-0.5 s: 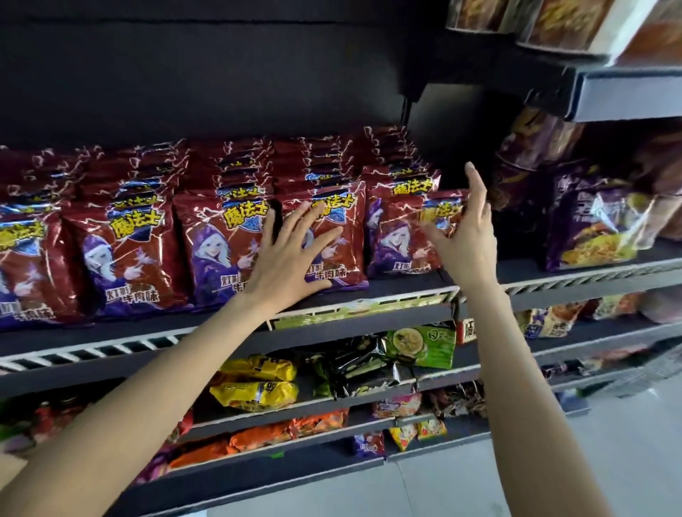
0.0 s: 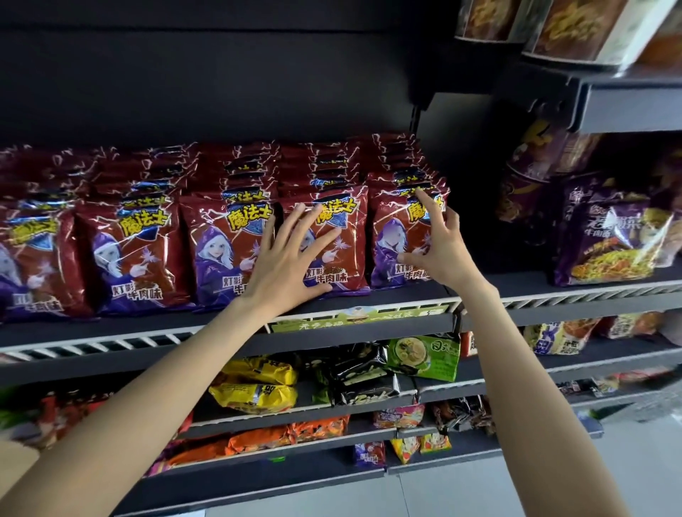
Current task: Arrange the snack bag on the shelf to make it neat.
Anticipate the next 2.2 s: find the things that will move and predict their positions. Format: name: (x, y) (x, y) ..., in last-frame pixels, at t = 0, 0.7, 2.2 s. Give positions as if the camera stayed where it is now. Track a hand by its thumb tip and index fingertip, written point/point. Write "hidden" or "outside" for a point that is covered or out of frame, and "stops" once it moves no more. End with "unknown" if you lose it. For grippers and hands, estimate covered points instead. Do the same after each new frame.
left hand: (332, 286)/(333, 223) (333, 287)/(335, 221) (266, 293)/(250, 221)
right hand: (398, 256)/(420, 189) (376, 256)/(402, 203) (344, 276)/(359, 210)

